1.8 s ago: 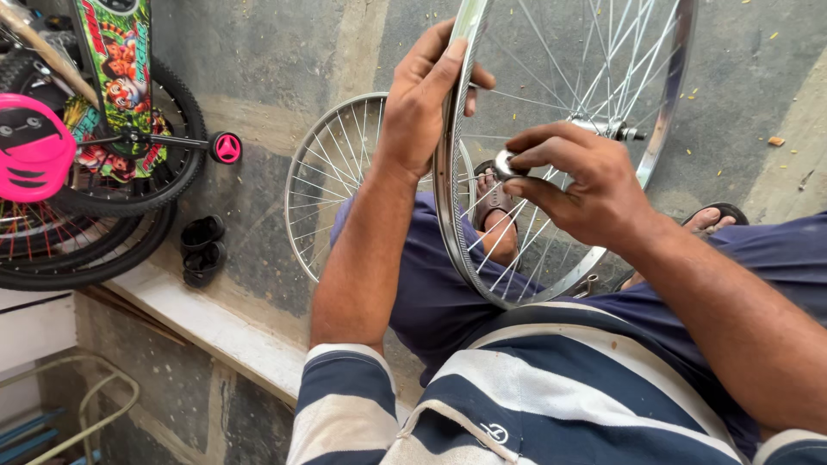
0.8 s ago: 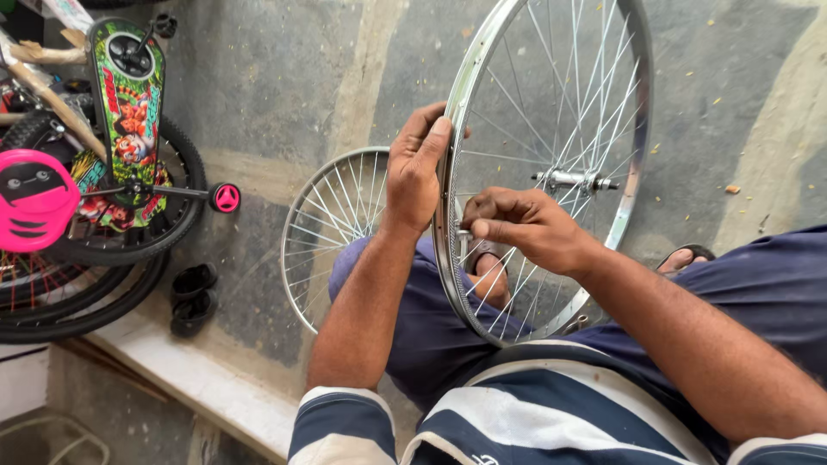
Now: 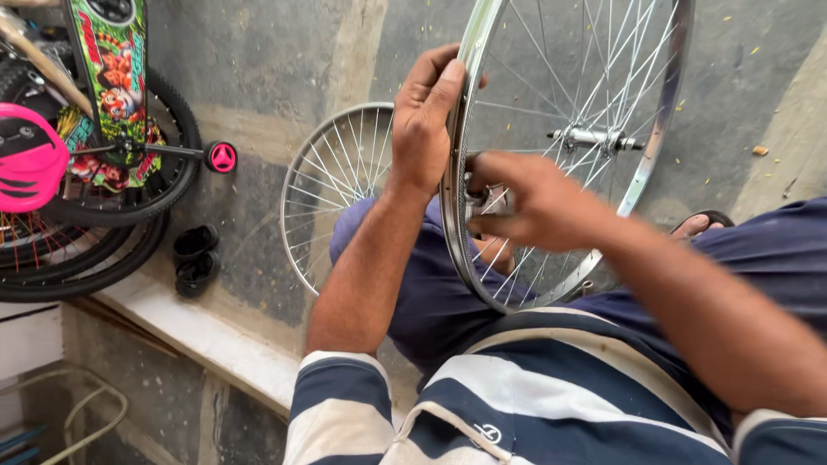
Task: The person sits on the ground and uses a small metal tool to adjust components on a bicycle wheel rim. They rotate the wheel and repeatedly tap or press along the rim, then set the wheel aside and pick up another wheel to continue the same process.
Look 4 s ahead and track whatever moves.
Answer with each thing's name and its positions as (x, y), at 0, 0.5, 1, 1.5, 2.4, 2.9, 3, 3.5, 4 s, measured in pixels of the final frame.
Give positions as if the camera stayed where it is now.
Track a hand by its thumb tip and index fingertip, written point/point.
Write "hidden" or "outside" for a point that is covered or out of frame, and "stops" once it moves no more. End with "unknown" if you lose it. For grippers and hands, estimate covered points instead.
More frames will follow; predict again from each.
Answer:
left hand: (452, 65)/(471, 50) (451, 74)/(471, 55) (453, 68)/(472, 55) (456, 62)/(477, 71) (450, 69)/(468, 57) (460, 69)/(474, 50) (463, 67)/(478, 50) (456, 66)/(472, 47) (465, 65)/(481, 63)
right hand: (477, 227)/(474, 190) (475, 220)/(449, 200) (492, 203)/(495, 193) (471, 222)/(470, 195) (490, 212)/(479, 195) (477, 210)/(479, 190) (482, 226)/(480, 206) (481, 222)/(475, 192) (490, 205)/(479, 185)

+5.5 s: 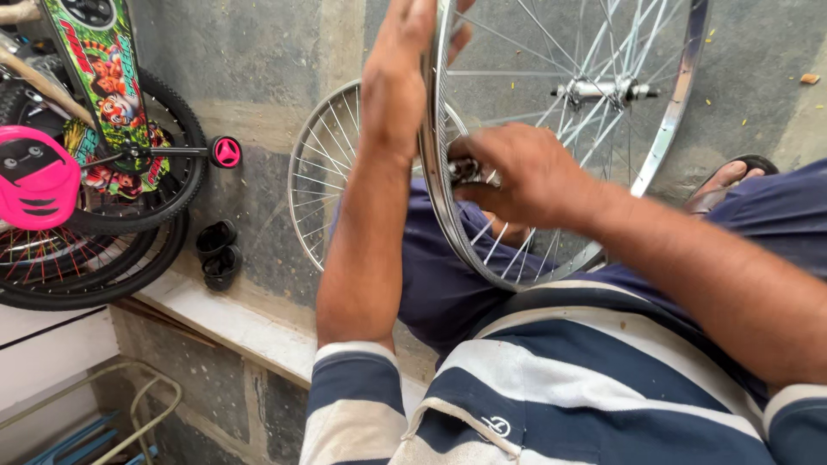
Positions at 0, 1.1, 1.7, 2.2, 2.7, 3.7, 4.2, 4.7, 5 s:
small round metal spoke key: (465, 171) (455, 157) (454, 156) (454, 154) (469, 156) (467, 164) (464, 169) (441, 157) (466, 173)
left hand: (414, 7)/outside (420, 42)/(444, 31) (415, 43)/(439, 36) (418, 38)/(441, 28) (427, 32)/(457, 33) (432, 39)/(454, 30) (429, 53)/(452, 45) outside (412, 48)/outside
right hand: (458, 199)/(458, 161) (449, 179)/(464, 155) (448, 187)/(439, 149) (467, 178)/(478, 165) (458, 156)/(459, 134) (476, 191)/(480, 157) (458, 195)/(443, 165) (444, 159)/(441, 145) (469, 180)/(461, 170)

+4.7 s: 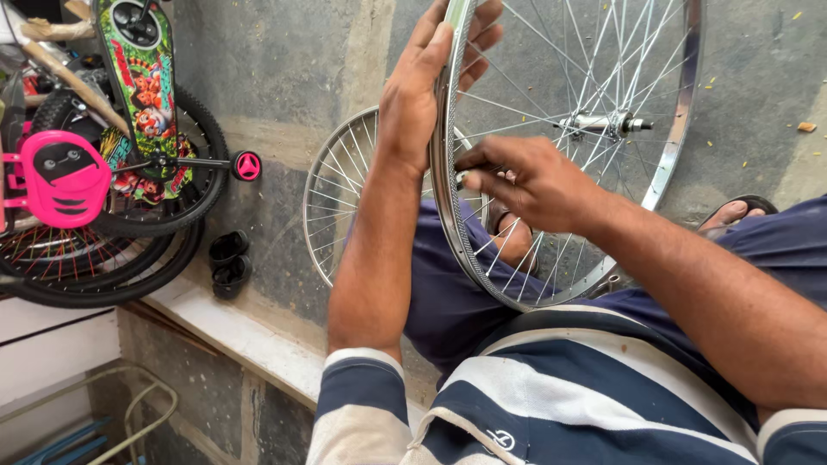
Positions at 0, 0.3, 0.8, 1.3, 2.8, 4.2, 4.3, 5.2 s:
chrome spoked bicycle wheel: (576, 124) (585, 115) (599, 105) (606, 104) (597, 107) (602, 110) (603, 109) (612, 110)
small round metal spoke key: (463, 180) (484, 195) (477, 178) (484, 186) (487, 183) (486, 186) (483, 186) (496, 188)
left hand: (436, 40)/outside (443, 82)/(452, 35) (447, 79)/(474, 85) (448, 77)/(475, 91) (455, 70)/(476, 89) (457, 71)/(479, 92) (457, 72)/(478, 98) (476, 75)/(490, 101)
right hand: (465, 181)/(463, 168) (488, 202)/(480, 193) (483, 183)/(477, 171) (487, 213)/(479, 172) (476, 213)/(468, 168) (484, 204)/(469, 177) (491, 194)/(477, 166) (493, 217)/(490, 191)

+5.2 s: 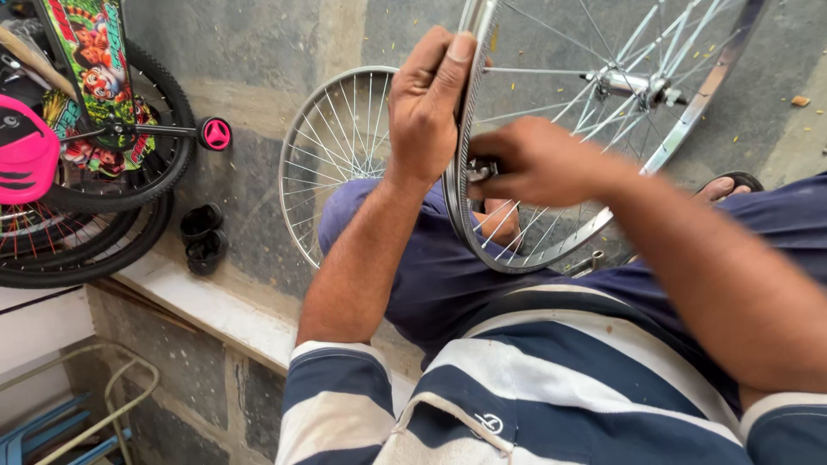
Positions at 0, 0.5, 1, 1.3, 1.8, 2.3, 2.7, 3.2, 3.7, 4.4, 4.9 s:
chrome spoked bicycle wheel: (607, 87) (614, 84) (617, 81) (614, 84) (609, 89) (612, 87) (593, 66) (523, 77) (549, 34) (545, 46) (574, 53)
small round metal spoke key: (479, 169) (481, 167) (482, 165) (484, 167) (488, 172) (507, 160) (525, 149) hidden hidden hidden hidden
left hand: (461, 44)/(476, 74) (469, 42)/(487, 73) (472, 32)/(493, 57) (475, 38)/(492, 65) (470, 38)/(491, 68) (462, 38)/(482, 67) outside/(539, 0) (535, 205)/(536, 101) (603, 133)/(608, 14) (604, 109)/outside (623, 121)/(615, 1)
right hand: (476, 200)/(473, 172) (469, 179)/(483, 169) (493, 175)/(479, 158) (470, 182)/(486, 154) (485, 208)/(488, 180) (480, 166)/(490, 161) (516, 163)/(519, 143) (548, 163)/(534, 121) (603, 175)/(571, 134) (702, 143)/(711, 87) (684, 96)/(741, 29)

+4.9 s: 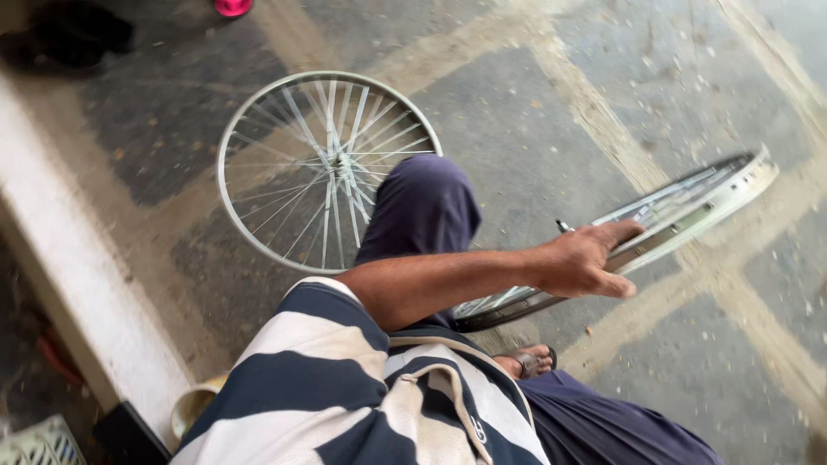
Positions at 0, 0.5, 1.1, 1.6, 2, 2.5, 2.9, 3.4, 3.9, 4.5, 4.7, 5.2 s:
chrome spoked bicycle wheel: (618, 236) (644, 234) (656, 232) (664, 246) (662, 255) (672, 256) (668, 257) (671, 257) (669, 257) (663, 254) (662, 253) (658, 267)
small round metal spoke key: hidden hidden hidden hidden hidden (661, 282) (651, 290) (635, 264) (634, 294) (631, 273) (630, 266) (628, 248)
left hand: (630, 287)/(641, 231) (623, 298)/(633, 225) (624, 318)/(628, 213) (625, 327)/(632, 216) (599, 326)/(632, 258) (567, 338)/(604, 280) (567, 336)/(601, 279) (559, 334)/(596, 270) (557, 334)/(591, 268) (554, 332)/(586, 264) (554, 332)/(583, 263) (649, 281)/(667, 193)
right hand: (692, 299)/(732, 292) (607, 279)/(639, 265) (596, 260)/(622, 275) (587, 280)/(613, 249) (595, 286)/(632, 271) (661, 281)/(654, 251) (624, 251)/(649, 265) (654, 262)/(643, 246) (608, 261)/(626, 263) (605, 266)/(606, 251) (632, 283)/(626, 246) (632, 245)/(620, 242)

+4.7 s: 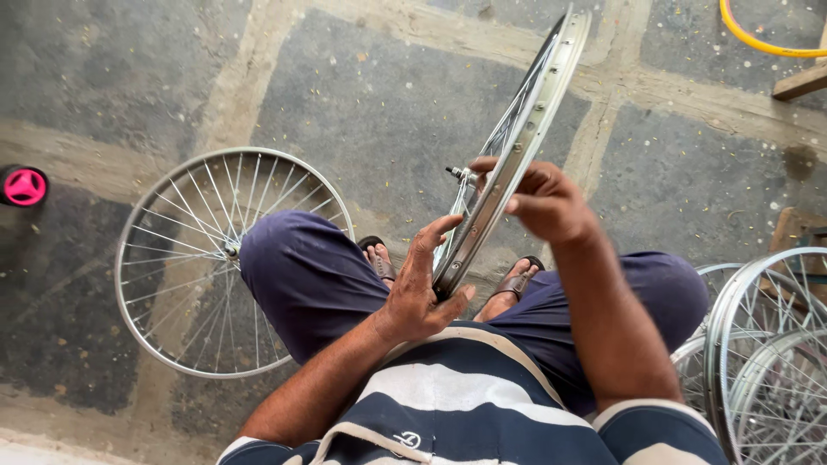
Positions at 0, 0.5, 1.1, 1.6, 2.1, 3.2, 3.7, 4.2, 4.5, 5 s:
chrome spoked bicycle wheel: (509, 160) (511, 177) (466, 181) (485, 181) (525, 168) (515, 186) (519, 190) (525, 159) stops
small round metal spoke key: (503, 181) (488, 168) (452, 172) (448, 175) hidden (507, 206) (515, 208) (510, 203) (529, 209) (525, 213)
left hand: (467, 292)/(446, 219) (507, 199)/(475, 103) (399, 245)/(355, 169) (389, 236)/(385, 189) (458, 256)/(460, 215) (467, 258)/(468, 216) (470, 258)/(475, 218) (474, 258)/(474, 220) (478, 263)/(482, 227) (475, 265)/(476, 227)
right hand: (498, 208)/(473, 177) (488, 164)/(478, 167) (459, 182)/(460, 165) (453, 185)/(457, 170) (495, 182)/(480, 176) (491, 225)/(494, 203) (495, 191)/(514, 171) (476, 197)/(469, 189) (495, 216)/(505, 189) (514, 213)/(518, 200)

